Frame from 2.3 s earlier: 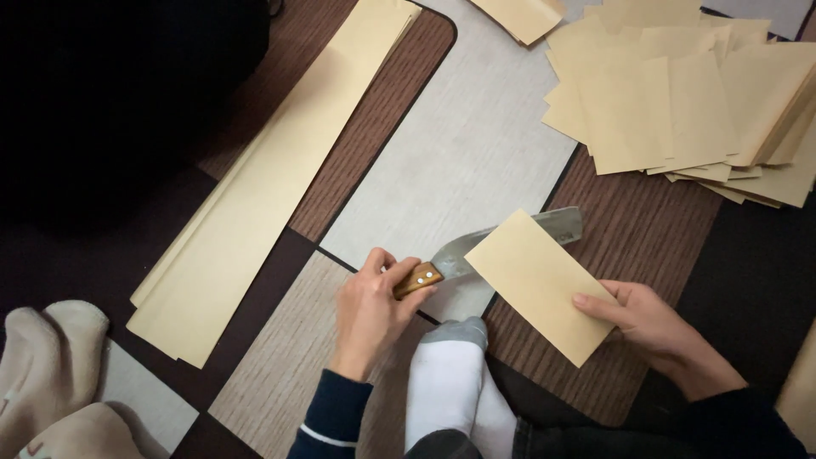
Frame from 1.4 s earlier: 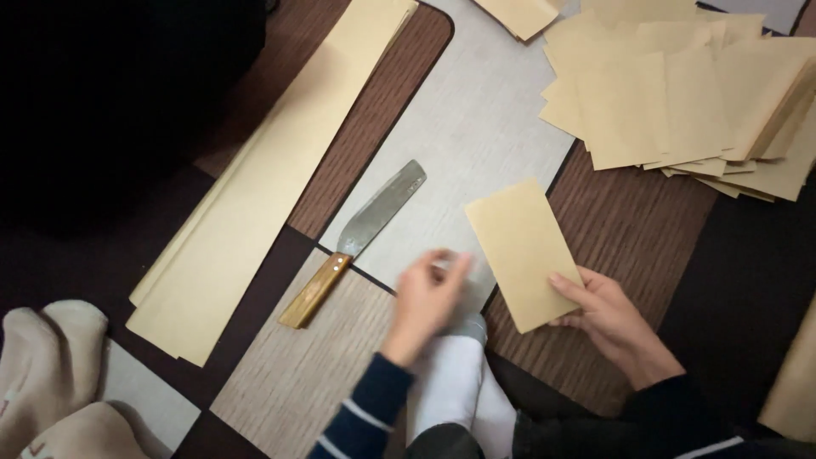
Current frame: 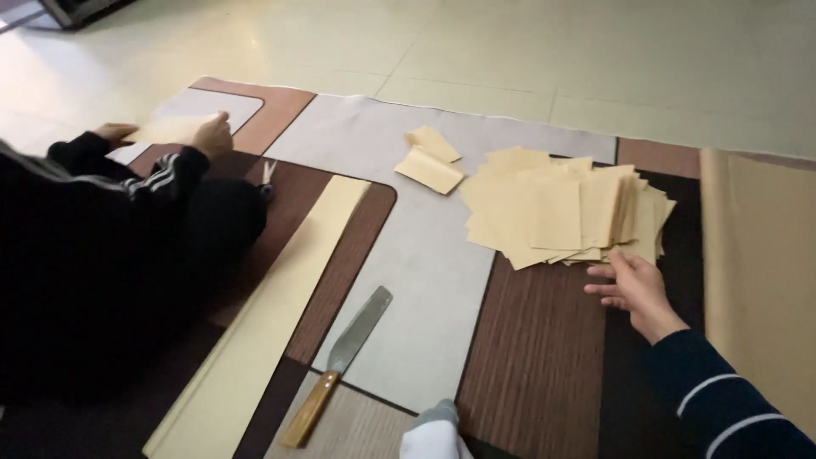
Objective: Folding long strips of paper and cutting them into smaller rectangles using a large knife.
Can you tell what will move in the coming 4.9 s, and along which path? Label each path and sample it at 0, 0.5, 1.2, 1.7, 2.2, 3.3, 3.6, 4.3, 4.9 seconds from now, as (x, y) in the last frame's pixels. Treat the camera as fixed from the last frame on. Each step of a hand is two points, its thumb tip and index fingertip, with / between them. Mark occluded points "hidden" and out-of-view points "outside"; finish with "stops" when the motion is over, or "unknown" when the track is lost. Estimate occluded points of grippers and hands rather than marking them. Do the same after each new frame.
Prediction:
long tan paper strip: (265, 325) (265, 325) (265, 325) (265, 325) (297, 315) (300, 313) (380, 291) (478, 292) (530, 352)
right hand: (616, 250)/(616, 258) (566, 271)/(562, 276) (567, 315)/(556, 321) (573, 359)/(562, 362) (571, 361)/(561, 363) (569, 368)/(559, 369) (532, 370)/(526, 361) (575, 375)/(566, 374) (683, 424)/(676, 429)

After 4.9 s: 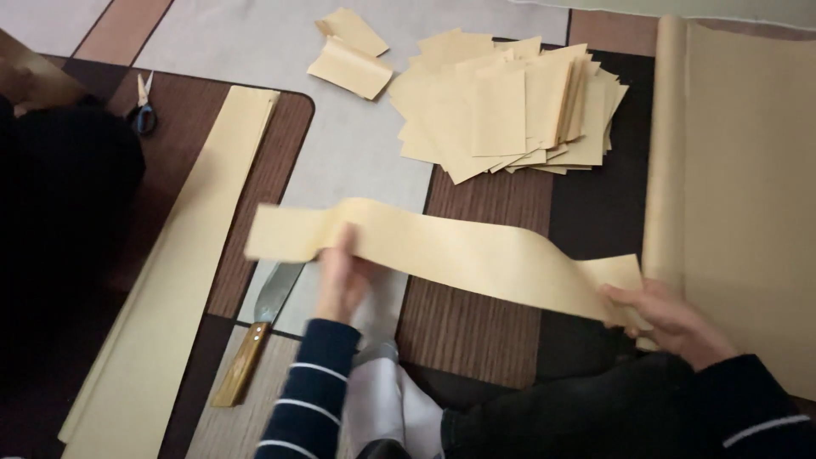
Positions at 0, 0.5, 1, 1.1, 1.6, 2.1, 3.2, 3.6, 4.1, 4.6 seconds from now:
long tan paper strip: (446, 251) (360, 232) (453, 203) (452, 203) (447, 202) (444, 206) (458, 202) (456, 215) (451, 223) (453, 226)
left hand: (348, 228)/(359, 223) (214, 177)/(197, 178) (477, 257)/(499, 220) (477, 267)/(494, 229) (493, 261)/(494, 231) (497, 263)/(496, 232) (401, 252)/(400, 222) (380, 271)/(373, 240) (364, 274)/(367, 251) (367, 278)/(365, 247)
right hand: (607, 291)/(601, 295) (561, 248)/(559, 250) (525, 235)/(518, 246) (524, 235)/(517, 247) (525, 242)/(524, 252) (527, 242)/(526, 252) (544, 243)/(545, 252) (553, 245)/(554, 252) stops

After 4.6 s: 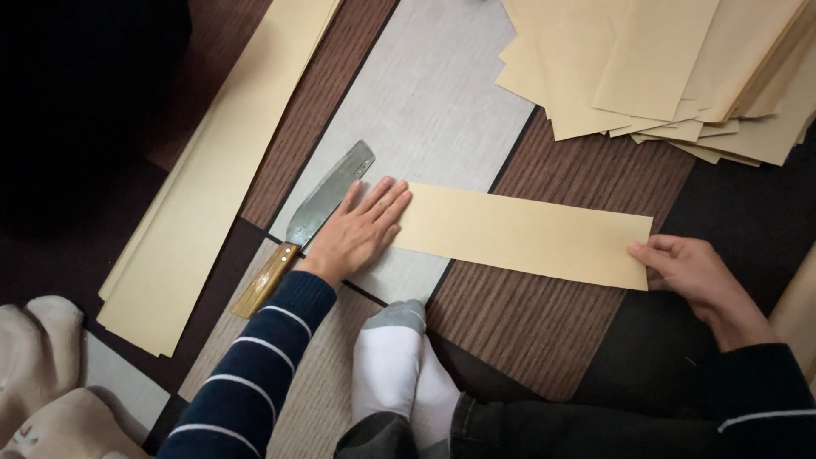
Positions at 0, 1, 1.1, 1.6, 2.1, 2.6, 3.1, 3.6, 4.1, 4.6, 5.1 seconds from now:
large knife with wooden handle: (303, 228) (303, 228) (303, 228) (303, 228) (303, 228) (303, 228) (303, 228) (301, 205) (324, 205) (363, 209) (362, 209)
long tan paper strip: (523, 236) (518, 232) (520, 233) (524, 235) (525, 233) (520, 248) (514, 250) (545, 228) (580, 207) (592, 197) (591, 197)
left hand: (400, 226)/(405, 188) (400, 191)/(402, 162) (401, 197)/(404, 165) (404, 224)/(411, 178) (397, 241)/(414, 196) (400, 237)/(415, 213) (399, 234)/(417, 215) (314, 223)/(290, 187) (331, 234)/(304, 213) (360, 242)/(337, 215) (359, 241)/(337, 215)
right hand: (637, 248)/(632, 257) (638, 247)/(631, 254) (638, 246)/(632, 252) (640, 247)/(635, 254) (645, 252)/(637, 258) (593, 234)/(622, 197) (518, 245)/(543, 231) (564, 221)/(562, 219) (609, 214)/(593, 215) (630, 207)/(616, 206) (628, 204)/(613, 200)

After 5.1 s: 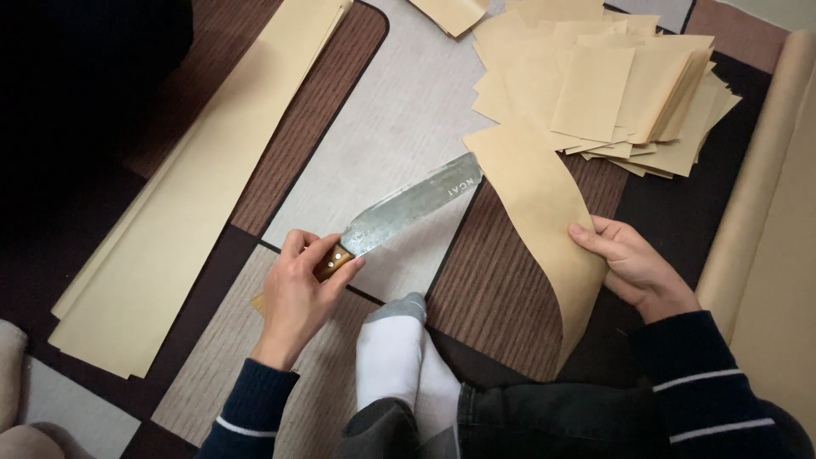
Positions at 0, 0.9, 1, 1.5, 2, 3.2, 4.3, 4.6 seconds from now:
large knife with wooden handle: (366, 233) (364, 233) (363, 233) (361, 230) (358, 231) (407, 213) (379, 242) (388, 242)
long tan paper strip: (548, 226) (548, 216) (546, 216) (545, 214) (546, 215) (514, 246) (523, 265) (511, 266)
left hand: (363, 262)/(339, 240) (360, 261)/(337, 236) (361, 259)/(337, 235) (360, 258)/(334, 233) (356, 258)/(332, 234) (408, 240)/(384, 221) (373, 269)/(350, 241) (386, 269)/(364, 240)
right hand: (578, 229)/(565, 228) (579, 225)/(566, 224) (579, 226)/(565, 225) (578, 225)/(564, 224) (580, 224)/(566, 222) (538, 252)/(532, 249) (545, 265)/(541, 266) (535, 270)/(533, 272)

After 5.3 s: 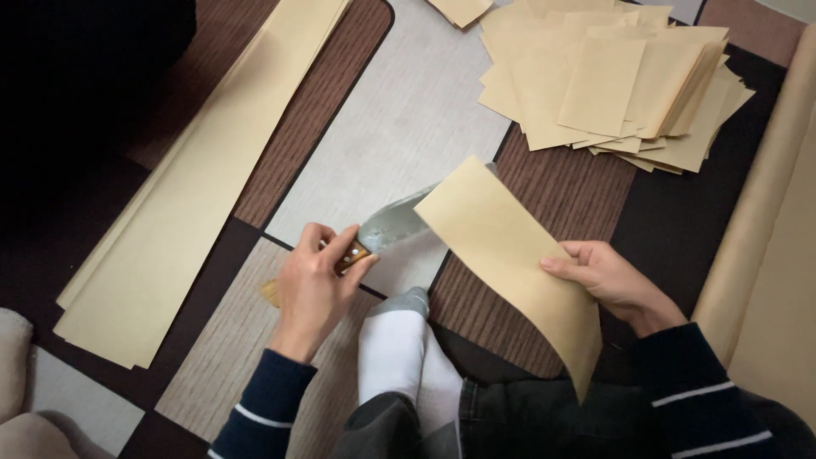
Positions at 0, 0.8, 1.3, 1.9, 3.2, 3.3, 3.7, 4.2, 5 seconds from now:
large knife with wooden handle: (381, 232) (295, 215) (295, 221) stops
long tan paper strip: (522, 264) (520, 271) (549, 197) (434, 236) (462, 227) (462, 228) (460, 227) (459, 226) (469, 241)
left hand: (376, 260)/(357, 229) (298, 242)/(274, 225) (316, 233)/(294, 210) (335, 177)/(344, 185) (479, 247)/(472, 211) (450, 233)/(454, 200) (422, 227)/(428, 194) (420, 226)/(426, 193) (421, 243)/(430, 216)
right hand: (546, 266)/(541, 267) (536, 257)/(537, 252) (568, 206)/(570, 199) (497, 275)/(497, 268) (499, 233)/(509, 238) (500, 233)/(507, 239) (502, 233)/(509, 238) (501, 235)/(506, 239) (516, 243)/(522, 245)

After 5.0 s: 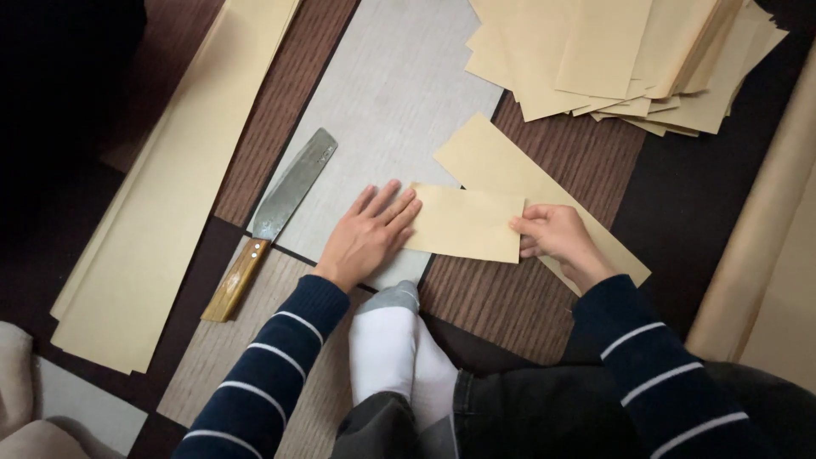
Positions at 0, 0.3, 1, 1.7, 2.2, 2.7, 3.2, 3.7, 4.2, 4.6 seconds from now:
large knife with wooden handle: (269, 223) (269, 223) (269, 223) (269, 223) (269, 223) (269, 223) (269, 223) (272, 213) (313, 224) (337, 233)
long tan paper strip: (464, 223) (466, 225) (465, 223) (466, 220) (468, 221) (449, 238) (438, 267) (498, 224) (511, 234) (519, 218)
left hand: (411, 230)/(420, 200) (413, 234)/(420, 200) (410, 222)/(421, 184) (410, 225)/(422, 175) (413, 249)/(418, 191) (389, 193)/(395, 201) (400, 200)/(407, 206) (283, 242)/(250, 216) (316, 248)/(287, 228) (338, 260)/(316, 239)
right hand: (515, 221)/(523, 222) (514, 222)/(521, 223) (514, 221)/(519, 224) (514, 219)/(519, 221) (518, 219)/(526, 218) (511, 238)/(512, 236) (482, 280)/(481, 276) (529, 239)/(519, 242) (531, 249)/(537, 253) (539, 237)/(538, 242)

